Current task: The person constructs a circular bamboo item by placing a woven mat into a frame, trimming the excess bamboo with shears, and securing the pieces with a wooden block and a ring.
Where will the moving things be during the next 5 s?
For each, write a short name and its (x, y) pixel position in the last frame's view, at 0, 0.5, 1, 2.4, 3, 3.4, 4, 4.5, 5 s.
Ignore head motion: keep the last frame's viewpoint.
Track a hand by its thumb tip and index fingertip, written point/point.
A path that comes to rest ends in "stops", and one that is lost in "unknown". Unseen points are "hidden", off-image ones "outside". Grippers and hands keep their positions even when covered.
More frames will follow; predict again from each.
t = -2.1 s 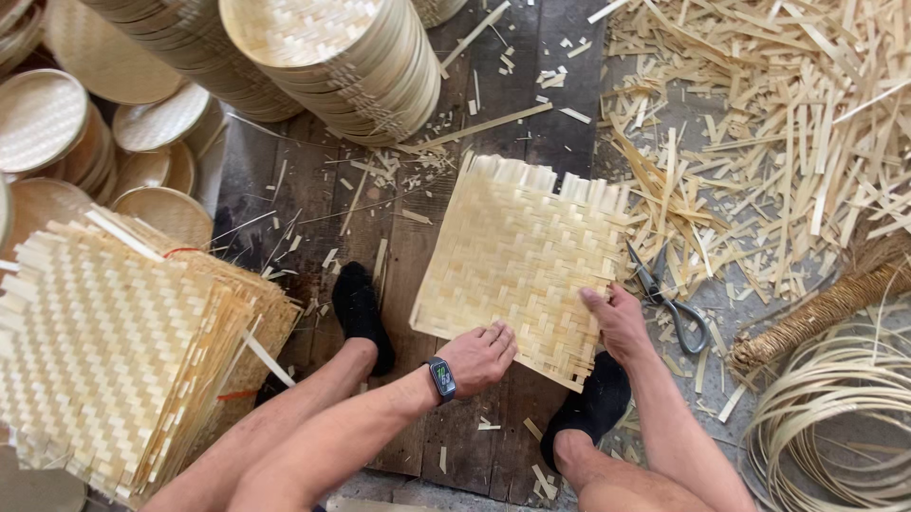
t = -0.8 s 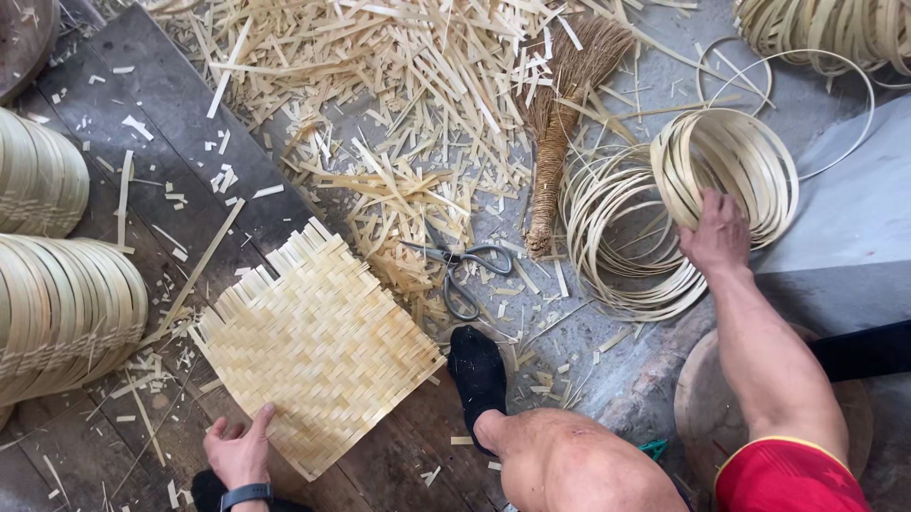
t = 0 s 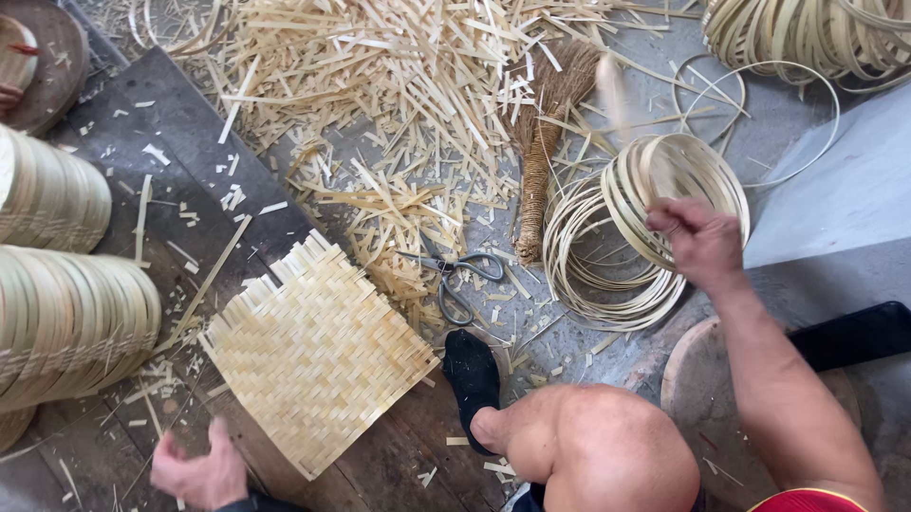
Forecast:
thin bamboo ring: (669, 164) (365, 294) (336, 339) (312, 332) (353, 384) (322, 373) (309, 357) (300, 350) (329, 363)
left hand: (216, 423)/(165, 440) (240, 321)/(280, 310) (200, 375)/(222, 400) (211, 402)/(244, 418) (237, 392)/(260, 404) (212, 394)/(229, 420) (200, 412)/(227, 424) (206, 419)/(235, 416) (276, 410)/(266, 405)
right hand: (654, 220)/(652, 212) (454, 228)/(433, 238) (376, 224)/(409, 255) (378, 243)/(403, 284) (363, 279)/(401, 301) (372, 268)/(385, 301) (379, 273)/(391, 311) (375, 281)/(374, 293) (373, 313)/(375, 304)

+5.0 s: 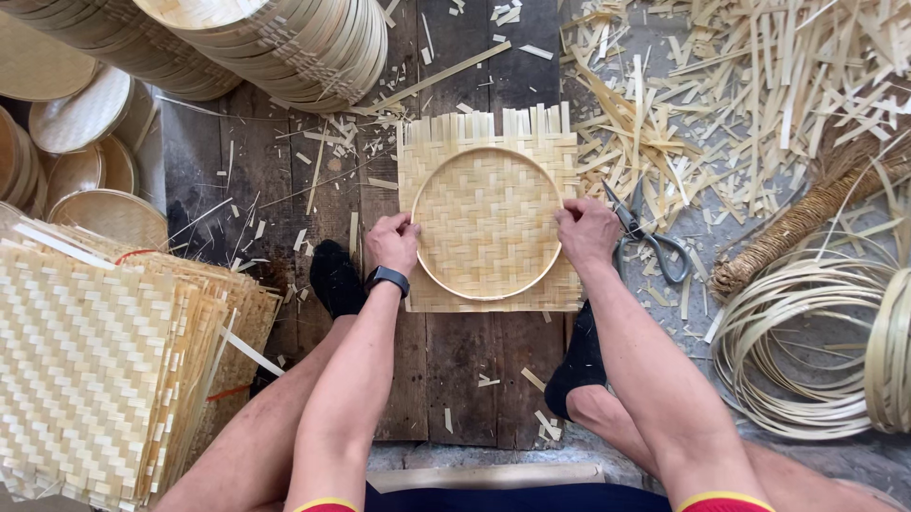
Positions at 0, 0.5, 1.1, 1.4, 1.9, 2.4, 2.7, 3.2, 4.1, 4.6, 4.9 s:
woven bamboo mat (tray base): (488, 213) (488, 213) (488, 213) (488, 213) (488, 213) (486, 206) (485, 202) (480, 232) (484, 228) (514, 221) (492, 242)
thin bamboo ring: (487, 223) (486, 222) (488, 224) (489, 220) (492, 223) (485, 226) (482, 225) (480, 236) (484, 229) (510, 225) (488, 242)
metal shears: (642, 238) (642, 238) (642, 238) (642, 238) (642, 238) (642, 238) (642, 238) (642, 238) (642, 238) (642, 238) (622, 234)
round wooden block with handle: hidden hidden hidden hidden hidden hidden hidden hidden hidden (514, 217) (489, 239)
left hand: (416, 227)/(411, 216) (414, 225)/(404, 213) (418, 225)/(411, 220) (417, 225)/(410, 221) (439, 184)/(432, 167) (483, 158)/(479, 158) (480, 154)/(475, 154) (486, 156)/(473, 173) (458, 165)/(450, 179) (478, 272)/(501, 248) (465, 269)/(447, 238)
right hand: (559, 210)/(567, 203) (559, 212)/(567, 205) (559, 212)/(567, 206) (559, 211)/(568, 203) (471, 276)/(473, 221) (447, 296)/(452, 247) (458, 261)/(454, 247) (504, 160)/(504, 170) (554, 156)/(546, 177) (671, 240)/(685, 247) (613, 273)/(652, 250)

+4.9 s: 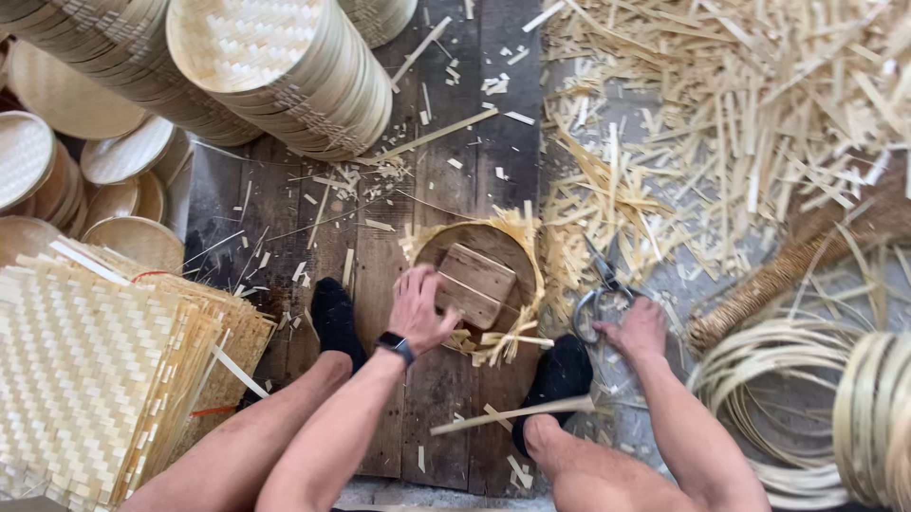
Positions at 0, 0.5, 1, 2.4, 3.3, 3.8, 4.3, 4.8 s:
woven bamboo mat (tray base): (477, 287) (472, 283) (484, 289) (489, 302) (482, 301) (473, 301) stops
thin bamboo ring: (474, 287) (471, 274) (484, 283) (492, 295) (487, 296) (480, 296) stops
metal shears: (609, 286) (610, 325) (576, 325) (560, 276) (563, 268) (572, 269) (573, 281) (575, 267)
round wooden block with handle: (475, 284) (474, 274) (487, 281) (495, 294) (487, 294) (481, 298) (481, 299) (478, 292)
left hand: (451, 311)/(436, 281) (505, 308)/(476, 236) (522, 297)/(482, 237) (506, 333)/(514, 258) (514, 325)/(490, 251) (484, 342)/(508, 272) (483, 343)/(523, 280) (515, 300)/(438, 256)
right hand: (599, 323)/(639, 303) (596, 346)/(611, 346) (562, 339)/(593, 328) (580, 283)/(598, 285) (592, 272)/(595, 272) (582, 272)/(601, 277) (582, 300)/(613, 285) (578, 287)/(610, 279)

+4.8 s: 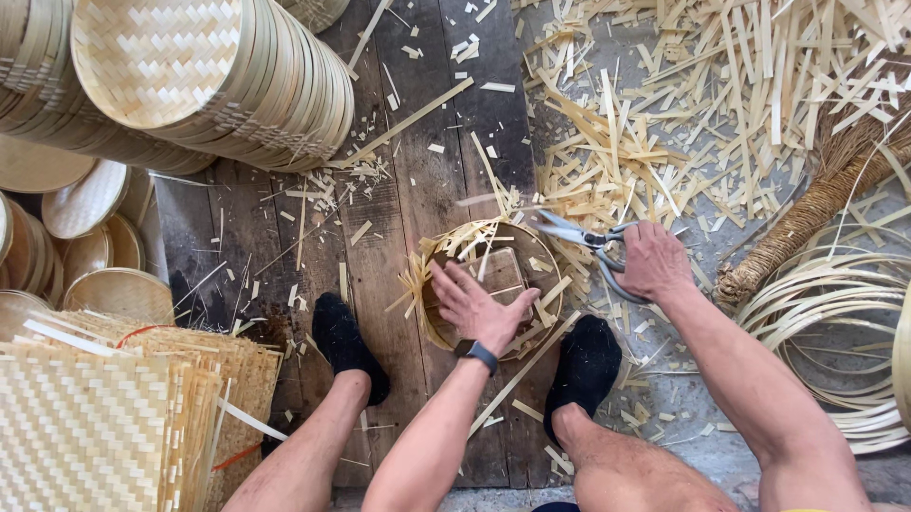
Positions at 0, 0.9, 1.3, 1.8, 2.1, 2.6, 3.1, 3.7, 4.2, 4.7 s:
metal shears: (595, 242) (580, 256) (566, 250) (576, 252) (569, 246) (582, 256) (572, 250) (640, 244) (694, 209) (652, 235)
left hand: (534, 291)/(442, 258) (518, 324)/(475, 245) (515, 329)/(484, 244) (518, 330)/(487, 246) (534, 317)/(492, 246) (507, 344)/(525, 264) (527, 331)/(509, 247) (496, 241)/(468, 209) (519, 238)/(505, 229) (528, 234)/(516, 230)
right hand: (601, 262)/(636, 247) (601, 271)/(619, 260) (580, 263)/(609, 258) (596, 264)/(613, 254) (585, 254)/(609, 246) (593, 263)/(618, 254) (590, 263)/(609, 247) (626, 263)/(656, 273) (668, 219)/(699, 241) (569, 278)/(568, 280)

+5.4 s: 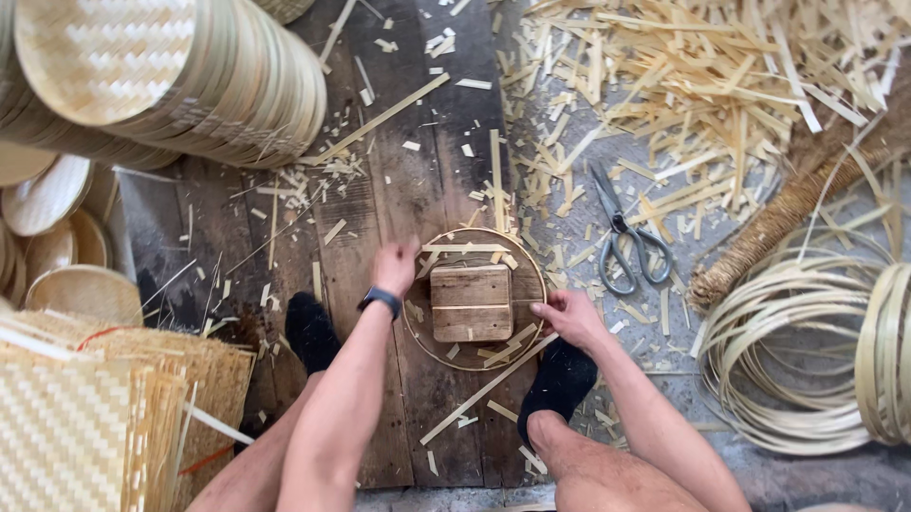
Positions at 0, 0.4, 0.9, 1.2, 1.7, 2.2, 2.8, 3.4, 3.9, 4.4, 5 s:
woven bamboo mat (tray base): hidden hidden hidden hidden (479, 254) (396, 257) (439, 271) (481, 220) (97, 9) (101, 14) (113, 8)
thin bamboo ring: (474, 299) (474, 307) (481, 274) (465, 278) (481, 253) (396, 257) (439, 271) (481, 220) (97, 9) (101, 14) (113, 8)
round wooden block with handle: (473, 302) (473, 306) (480, 272) (473, 275) (499, 272) (553, 293) hidden hidden (465, 262) stops
square woven bamboo mat: (61, 438) (61, 438) (61, 438) (61, 438) (61, 438) (61, 438) (61, 438) (61, 438) (61, 438) (61, 438) outside
left hand: (417, 245)/(410, 247) (415, 279)/(408, 278) (446, 319)/(453, 319) (424, 309)/(429, 310) (449, 303)/(441, 263) (317, 249)/(329, 236) (369, 219)/(375, 214) (488, 316)/(498, 286) (152, 82)/(169, 63) (154, 100)/(164, 61) (191, 436)/(110, 414)
right hand: (533, 307)/(537, 310) (533, 309)/(534, 312) (531, 309)/(527, 313) (518, 319)/(572, 258) (486, 308)/(544, 234) (608, 310)/(568, 281) (551, 307)/(546, 300) (545, 325)/(548, 320) (546, 321)/(551, 318) stops

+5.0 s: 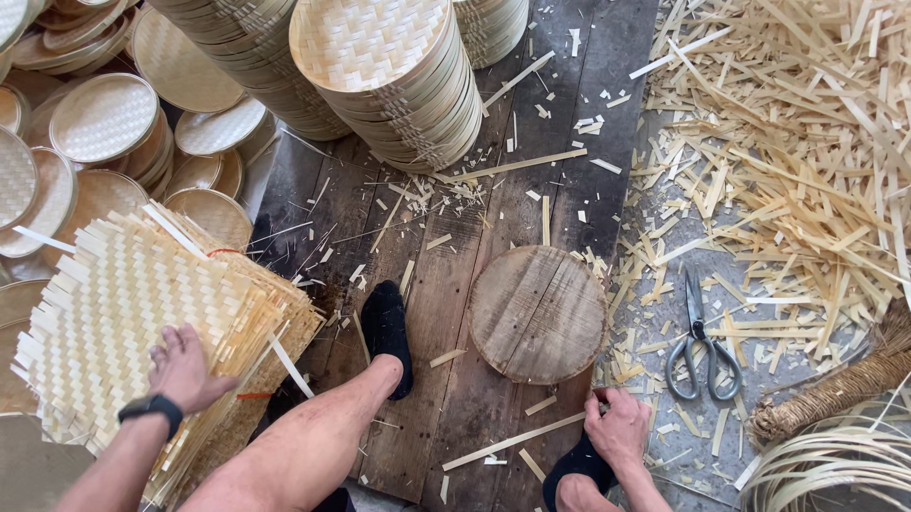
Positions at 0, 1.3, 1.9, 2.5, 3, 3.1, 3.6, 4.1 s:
square woven bamboo mat: (131, 330) (539, 323) (543, 313) (549, 305) (559, 302) stops
thin bamboo ring: hidden hidden hidden outside outside outside (821, 399) (665, 316)
left hand: (243, 370)/(191, 320) (521, 415)/(533, 406) (473, 312)/(463, 306) (480, 301)/(464, 286) (487, 298)/(452, 273) (488, 298)/(452, 271) (596, 273)/(599, 252) (544, 248)/(560, 265)
right hand: (590, 397)/(595, 397) (608, 364)/(598, 358) (596, 359)/(598, 354) outside outside outside outside (827, 282)/(785, 312)

